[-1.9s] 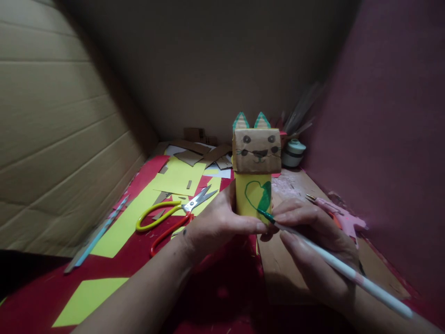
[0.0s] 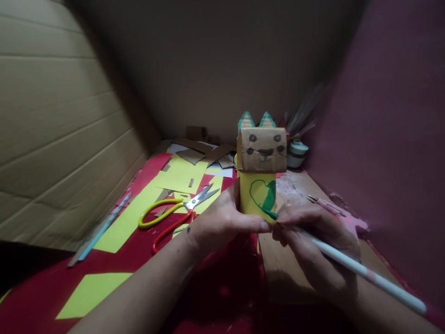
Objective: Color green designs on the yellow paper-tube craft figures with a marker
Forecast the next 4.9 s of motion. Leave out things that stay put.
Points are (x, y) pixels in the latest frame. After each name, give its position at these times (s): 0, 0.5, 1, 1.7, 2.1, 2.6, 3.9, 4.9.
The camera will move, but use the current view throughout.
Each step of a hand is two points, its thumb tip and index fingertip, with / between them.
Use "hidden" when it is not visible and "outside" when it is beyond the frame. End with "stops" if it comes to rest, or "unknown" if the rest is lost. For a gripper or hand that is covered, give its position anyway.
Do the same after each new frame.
white marker with green tip: (343, 261) (337, 255) (338, 256) (334, 250) (335, 252) stops
left hand: (278, 236)/(273, 188) (280, 233)/(276, 197) (278, 237)/(272, 191) (281, 234)/(276, 190) (278, 235)/(273, 190) (278, 236)/(271, 187) (278, 237)/(272, 191) (278, 238)/(274, 190)
right hand: (279, 229)/(281, 229) (279, 223)/(281, 220) (276, 226)/(279, 228) (280, 220)/(284, 212) (281, 224)/(282, 220) (278, 227)/(278, 228) (278, 226)/(280, 227) (276, 226)/(276, 223)

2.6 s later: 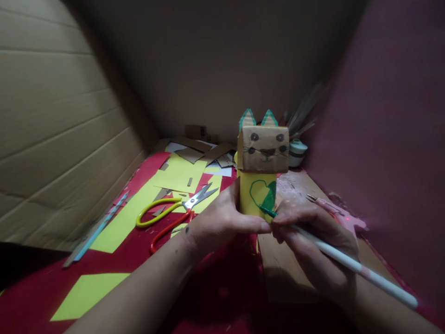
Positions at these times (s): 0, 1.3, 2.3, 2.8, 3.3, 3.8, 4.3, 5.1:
white marker with green tip: (339, 256) (338, 254) (335, 254) (334, 248) stops
left hand: (278, 236)/(271, 186) (278, 238)/(272, 191) (278, 238)/(274, 190) (283, 236)/(280, 194) (278, 238)/(276, 190) (278, 240)/(276, 188) (279, 238)/(275, 189) (282, 240)/(278, 191)
right hand: (278, 227)/(278, 228) (278, 226)/(280, 227) (276, 226)/(276, 224) (281, 219)/(282, 214) (279, 223)/(281, 219) (281, 219)/(285, 215) stops

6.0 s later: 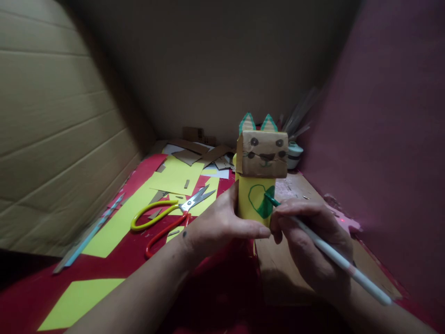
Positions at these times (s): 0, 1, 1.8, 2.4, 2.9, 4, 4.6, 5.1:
yellow tube cat figure with cardboard head: (259, 178) (258, 178) (258, 177) (257, 176) (250, 168) (191, 163) stops
white marker with green tip: (327, 249) (325, 247) (328, 248) (334, 252) (335, 230) (257, 197) (254, 192) (252, 193)
left hand: (278, 243)/(272, 191) (279, 238)/(272, 194) (280, 241)/(273, 197) (279, 236)/(273, 190) (275, 224)/(273, 195) (212, 205)/(211, 181) stops
right hand: (278, 221)/(281, 215) (279, 220)/(279, 213) (279, 219)/(281, 215) (284, 226)/(282, 220) (281, 205)/(286, 193) (210, 189)/(212, 186) (208, 183)/(213, 186) (208, 188)/(211, 189)

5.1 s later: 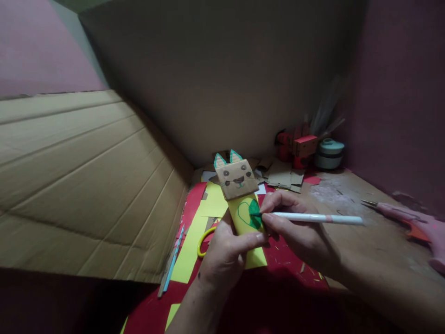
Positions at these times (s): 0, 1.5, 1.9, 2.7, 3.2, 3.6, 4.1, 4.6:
white marker with green tip: (307, 217) (304, 215) (303, 216) (301, 215) (301, 212) (300, 212) (298, 208) (296, 206)
left hand: (273, 236)/(260, 210) (273, 231)/(257, 196) (273, 230)/(258, 203) (272, 228)/(257, 195) (268, 230)/(256, 198) (267, 232)/(256, 198) (269, 229)/(260, 210) (264, 229)/(258, 216)

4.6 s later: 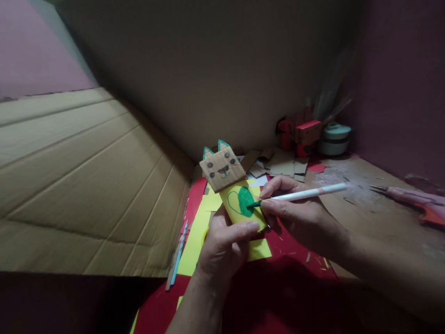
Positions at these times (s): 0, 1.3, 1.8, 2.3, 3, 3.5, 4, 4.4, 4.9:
white marker with green tip: (298, 196) (304, 204) (302, 207) (304, 208) (304, 208) (302, 208) (302, 207) (299, 210) (303, 210)
left hand: (264, 221)/(258, 208) (272, 224)/(260, 201) (268, 222)/(254, 188) (272, 224)/(259, 191) (270, 226)/(255, 199) stops
right hand: (258, 201)/(265, 201) (258, 202)/(264, 201) (257, 206)/(265, 207) (259, 214)/(268, 214) (260, 216)/(269, 215) (258, 211)/(267, 214) (259, 211)/(268, 214) (254, 214)/(264, 214) (257, 213)/(269, 219)

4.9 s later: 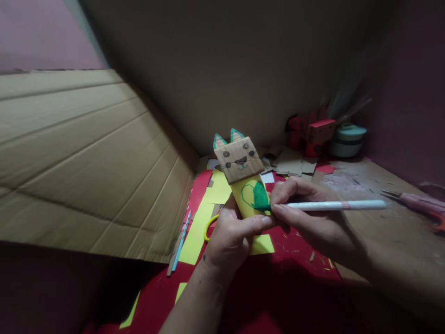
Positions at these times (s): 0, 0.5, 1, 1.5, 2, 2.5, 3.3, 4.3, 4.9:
right hand: (269, 206)/(281, 212) (265, 207)/(275, 209) (267, 206)/(277, 209) (263, 205)/(273, 206) (267, 209)/(277, 212) (265, 203)/(274, 204) (268, 203)/(278, 208) (265, 202)/(273, 203) (268, 200)/(274, 201)

